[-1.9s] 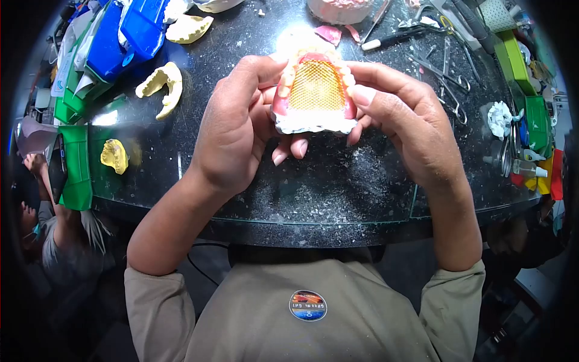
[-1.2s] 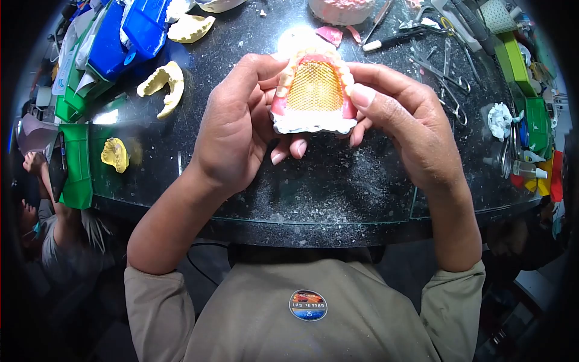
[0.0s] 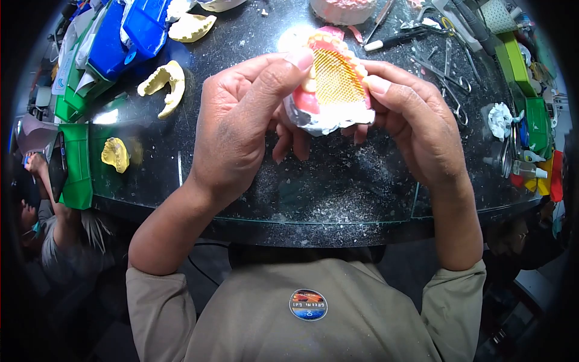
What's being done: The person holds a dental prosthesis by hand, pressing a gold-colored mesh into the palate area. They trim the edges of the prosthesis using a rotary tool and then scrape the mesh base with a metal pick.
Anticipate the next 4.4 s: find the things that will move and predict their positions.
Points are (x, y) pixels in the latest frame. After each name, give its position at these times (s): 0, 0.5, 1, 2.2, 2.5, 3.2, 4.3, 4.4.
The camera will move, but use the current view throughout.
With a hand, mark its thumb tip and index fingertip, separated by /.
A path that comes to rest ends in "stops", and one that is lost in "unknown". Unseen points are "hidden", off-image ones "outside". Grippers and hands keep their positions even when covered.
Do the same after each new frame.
upper denture with gold mesh on white plaster cast: (332, 82) (338, 82) (320, 82) (298, 82) (297, 83) (317, 73) (345, 75) (348, 75)
left hand: (298, 54)/(320, 85) (302, 56)/(317, 73) (269, 65)/(302, 79) (253, 51)/(294, 57) (253, 49)/(302, 58) (261, 65)/(300, 60) (332, 86)/(328, 44) (333, 90)/(330, 43)

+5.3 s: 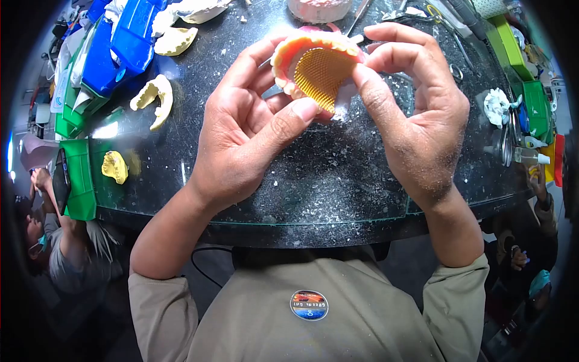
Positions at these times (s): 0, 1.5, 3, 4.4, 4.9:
upper denture with gold mesh on white plaster cast: (320, 72) (303, 93) (318, 78) (318, 108) (320, 112)
left hand: (311, 103)/(296, 38) (284, 82)/(282, 66) (312, 91)/(302, 59) (308, 99)/(312, 78) (309, 104)/(313, 80)
right hand: (364, 77)/(372, 65) (327, 89)/(330, 69) (335, 80)/(347, 61) (330, 84)/(320, 70) (335, 86)/(323, 82)

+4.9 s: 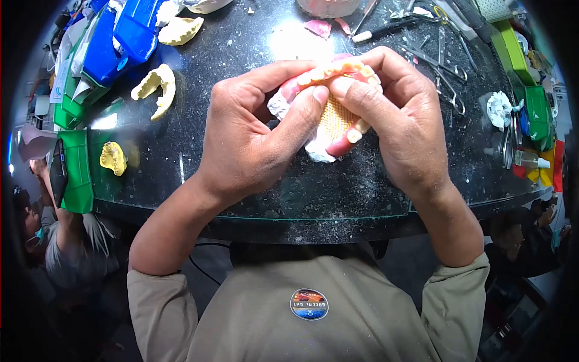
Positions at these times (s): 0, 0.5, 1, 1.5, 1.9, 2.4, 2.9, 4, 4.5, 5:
upper denture with gold mesh on white plaster cast: (329, 105) (326, 103) (329, 104) (331, 102) (326, 102) (328, 105) (336, 104) (317, 75) (320, 63) (311, 64)
left hand: (319, 96)/(322, 73) (314, 90)/(320, 69) (314, 92)/(320, 72) (317, 88)/(325, 71) (312, 89)/(322, 82) (315, 91)/(324, 88) (311, 114)/(322, 81) (299, 81)/(298, 47) (303, 96)/(295, 30) (332, 105)/(300, 39)
right hand: (347, 79)/(334, 75) (346, 79)/(337, 72) (343, 83)/(341, 70) (345, 79)/(343, 69) (332, 83)/(334, 64) (332, 83)/(330, 63) (330, 89)/(326, 63) (356, 85)/(338, 36) (353, 94)/(349, 20) (356, 75)/(359, 45)

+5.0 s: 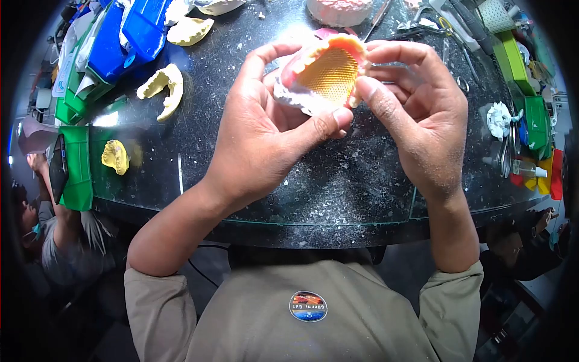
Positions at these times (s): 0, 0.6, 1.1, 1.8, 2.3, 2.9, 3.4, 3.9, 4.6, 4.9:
upper denture with gold mesh on white plaster cast: (324, 74) (324, 62) (338, 71) (330, 74) (326, 88) (320, 93) (331, 108) (329, 113) (327, 105) (329, 107)
left hand: (344, 115)/(313, 48) (279, 55)/(317, 44) (294, 65)/(318, 41) (325, 85)/(311, 49) (320, 81)/(317, 60) (312, 86)/(325, 65) (324, 94)/(330, 74) (322, 96)/(330, 83) (316, 88)/(324, 74) (318, 91)/(328, 69)
right hand: (367, 87)/(371, 57) (367, 89)/(377, 77) (382, 78)/(387, 72) (371, 78)/(382, 73) (362, 89)/(370, 80) (344, 89)/(349, 66) (356, 100)/(349, 80) (352, 101)/(346, 83) (348, 94)/(340, 63) (344, 95)/(339, 65)

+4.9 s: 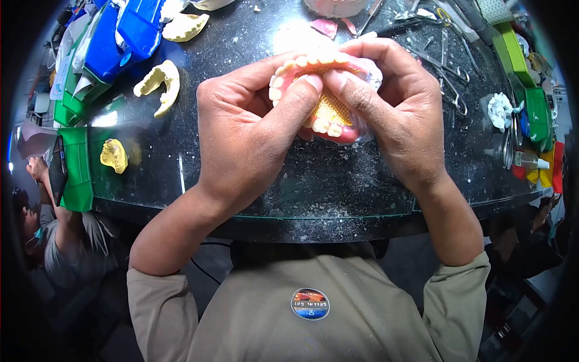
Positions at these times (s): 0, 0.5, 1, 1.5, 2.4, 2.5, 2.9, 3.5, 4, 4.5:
upper denture with gold mesh on white plaster cast: (327, 95) (327, 94) (331, 99) (330, 95) (322, 91) (322, 90) (318, 90) (314, 90) (309, 89) (307, 91)
right hand: (342, 82)/(336, 53) (344, 79)/(337, 52) (341, 83)/(338, 57) (344, 82)/(338, 54) (346, 82)/(335, 54) (346, 81)/(335, 54) (350, 80)/(335, 53) (347, 82)/(332, 54) (341, 90)/(329, 57) (341, 91)/(329, 62)

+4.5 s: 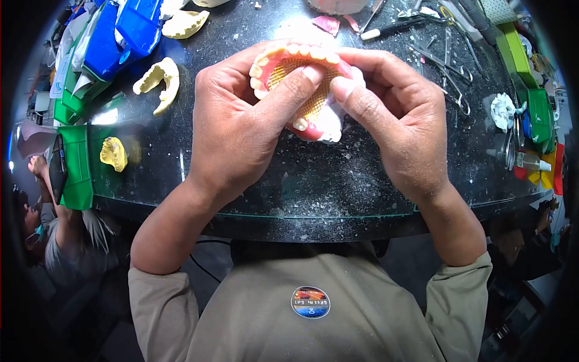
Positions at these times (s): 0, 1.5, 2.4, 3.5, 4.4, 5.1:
upper denture with gold mesh on white plaster cast: (308, 89) (299, 47) (332, 97) (331, 98) (334, 97) (336, 94)
left hand: (313, 70)/(322, 52) (256, 43)/(287, 20) (326, 89)/(326, 59) (322, 87)/(323, 58) (320, 79)/(329, 60) (316, 80)/(328, 54)
right hand: (343, 89)/(331, 59) (378, 67)/(349, 54) (362, 72)/(345, 64) (348, 75)/(342, 65) (345, 78)/(346, 65) (353, 74)/(352, 60)

